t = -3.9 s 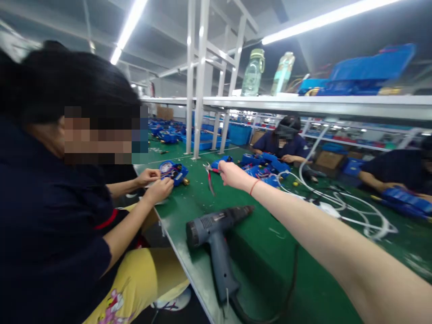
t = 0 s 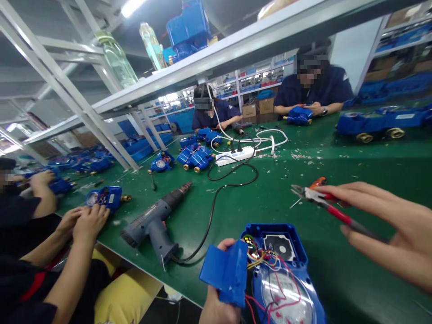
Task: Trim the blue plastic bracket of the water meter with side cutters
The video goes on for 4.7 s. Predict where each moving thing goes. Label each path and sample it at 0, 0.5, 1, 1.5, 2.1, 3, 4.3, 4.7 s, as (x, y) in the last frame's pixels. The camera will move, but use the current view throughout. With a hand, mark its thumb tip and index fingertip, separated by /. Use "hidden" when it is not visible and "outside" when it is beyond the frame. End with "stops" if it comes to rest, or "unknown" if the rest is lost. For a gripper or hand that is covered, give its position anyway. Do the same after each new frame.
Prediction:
red-handled side cutters: hidden (266, 227) (303, 227) (292, 227) (293, 226) (296, 225) (297, 235) (315, 220)
blue plastic bracket: (225, 272) (221, 242) (254, 228) (262, 229) stops
blue water meter with open housing: (278, 281) (278, 281) (285, 290) (291, 302) stops
left hand: (226, 306)/(230, 245) (202, 243)/(228, 235) (238, 211)/(264, 230) (245, 205)/(271, 225) (244, 206)/(270, 228) (247, 206)/(278, 227) (244, 209)/(271, 233) unknown

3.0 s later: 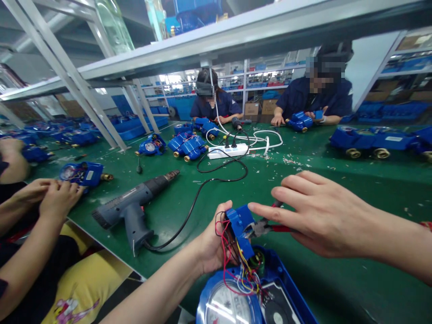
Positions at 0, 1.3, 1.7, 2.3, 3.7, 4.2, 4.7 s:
red-handled side cutters: (271, 227) (269, 237) (288, 226) (300, 226) (274, 222) (258, 245) (260, 254)
blue plastic bracket: (240, 228) (240, 230) (238, 230) (235, 229) (237, 233) (229, 236) (226, 235)
left hand: (228, 201)/(255, 226) (225, 204)/(246, 232) unknown
right hand: (281, 222)/(252, 207) (290, 232)/(268, 222) (354, 226)/(285, 217) (320, 234)/(299, 215) (286, 215)/(263, 201) (277, 245)/(239, 226) (282, 250)/(246, 241)

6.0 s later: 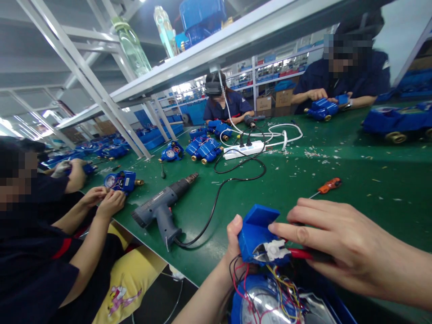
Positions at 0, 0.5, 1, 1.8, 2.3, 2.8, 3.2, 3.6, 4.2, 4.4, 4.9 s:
red-handled side cutters: (285, 251) (296, 247) (330, 255) (291, 249) (287, 246) (286, 242) (290, 238) (343, 282) (306, 214) (292, 210) (287, 210)
blue plastic bracket: (257, 234) (259, 231) (258, 230) (257, 235) (259, 236) (261, 233) (262, 230) (259, 229) (265, 228) (268, 231) (269, 232)
left hand: (236, 215)/(272, 227) (243, 210)/(275, 231) (238, 207)/(268, 223) (238, 218)/(271, 225) (239, 214)/(271, 219) (245, 209)/(276, 228) (241, 208)/(272, 223) (238, 206)/(268, 220) (248, 202)/(276, 226) (254, 203)/(276, 221) (258, 204)/(277, 226)
right hand: (302, 242)/(275, 234) (313, 239)/(289, 227) (355, 254)/(313, 226) (327, 253)/(277, 241) (307, 239)/(271, 229) (296, 234)/(274, 228) (298, 232)/(282, 221) (364, 253)/(330, 238) (323, 210)/(301, 195) (301, 203)/(282, 194) (294, 204)/(276, 197)

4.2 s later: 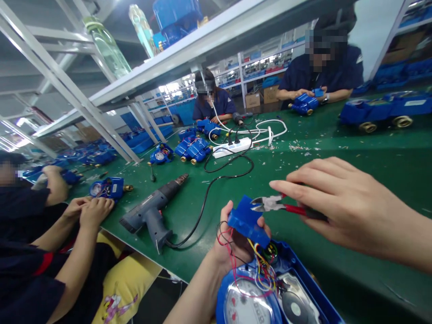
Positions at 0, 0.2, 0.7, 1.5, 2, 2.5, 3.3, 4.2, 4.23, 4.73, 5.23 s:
red-handled side cutters: (279, 205) (268, 203) (264, 203) (268, 205) (274, 203) (270, 204) (273, 206) (267, 207) (267, 207) (268, 210) (297, 196)
blue plastic bracket: (248, 221) (252, 225) (253, 225) (257, 227) (259, 229) (260, 228) (259, 229) (260, 229) (260, 229) (259, 228) (246, 224)
left hand: (232, 199)/(258, 218) (239, 199)/(259, 214) (242, 199)/(260, 218) (246, 201)/(261, 222) (246, 201)/(260, 222) (247, 203)/(264, 224) (245, 200)/(264, 225) (243, 204)/(260, 223) (243, 204)/(260, 224) (241, 202)/(260, 222) (235, 206)/(254, 224)
right hand: (294, 200)/(274, 188) (276, 195)/(258, 188) (271, 197)/(255, 191) (274, 197)/(264, 196) (281, 193)/(261, 186) (279, 195)/(254, 199) (280, 197)/(261, 197) (278, 195)/(257, 195) (278, 195)/(257, 196) (282, 195)/(261, 198) (323, 202)/(294, 187)

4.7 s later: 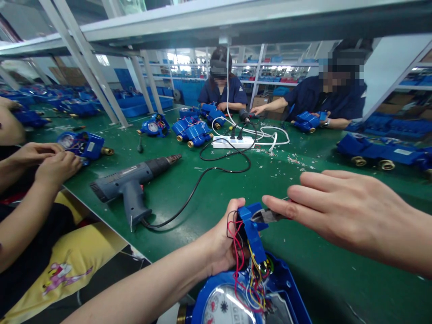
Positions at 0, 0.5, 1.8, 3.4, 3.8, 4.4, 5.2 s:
red-handled side cutters: (275, 215) (305, 207) (298, 250) (357, 230) (271, 238) (269, 221) (321, 209)
blue plastic bracket: (252, 229) (248, 224) (254, 249) (256, 230) (237, 235) (246, 232) (263, 234)
left hand: (238, 198)/(257, 224) (243, 202)/(253, 225) (253, 204)/(264, 245) (244, 198)/(250, 235) (222, 212)/(246, 227) (261, 257)/(258, 218) (268, 231)/(263, 227)
right hand: (296, 204)/(270, 200) (330, 220)/(305, 197) (319, 241)/(288, 221) (353, 230)/(326, 219) (261, 263)/(254, 236) (251, 232)/(262, 233) (307, 213)/(298, 203)

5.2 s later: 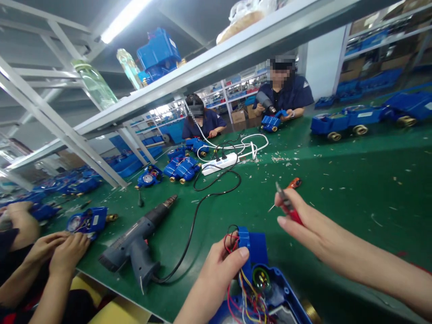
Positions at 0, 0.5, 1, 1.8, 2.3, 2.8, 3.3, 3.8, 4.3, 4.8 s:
red-handled side cutters: (288, 207) (281, 216) (269, 235) (271, 235) (269, 232) (272, 231) (270, 229) (284, 193) (279, 218) (273, 212)
blue plastic bracket: (251, 250) (247, 250) (246, 250) (249, 253) (249, 252) (249, 250) (249, 250) (250, 249) (245, 248) (235, 258)
left hand: (250, 246)/(253, 242) (242, 246)/(243, 234) (246, 248)/(252, 240) (248, 252)/(245, 256) (247, 251)/(247, 252) (249, 251)/(245, 253) (250, 251)/(246, 250) (248, 250)/(246, 252) (235, 249)/(247, 246) (248, 306)/(240, 235)
right hand: (277, 215)/(272, 207) (286, 225)/(271, 209) (284, 231)/(258, 216) (283, 225)/(265, 219) (281, 226)/(256, 214) (282, 223)/(262, 215) (280, 219)/(262, 213) (288, 193)/(268, 178) (294, 217)/(275, 202) (286, 213)/(267, 197)

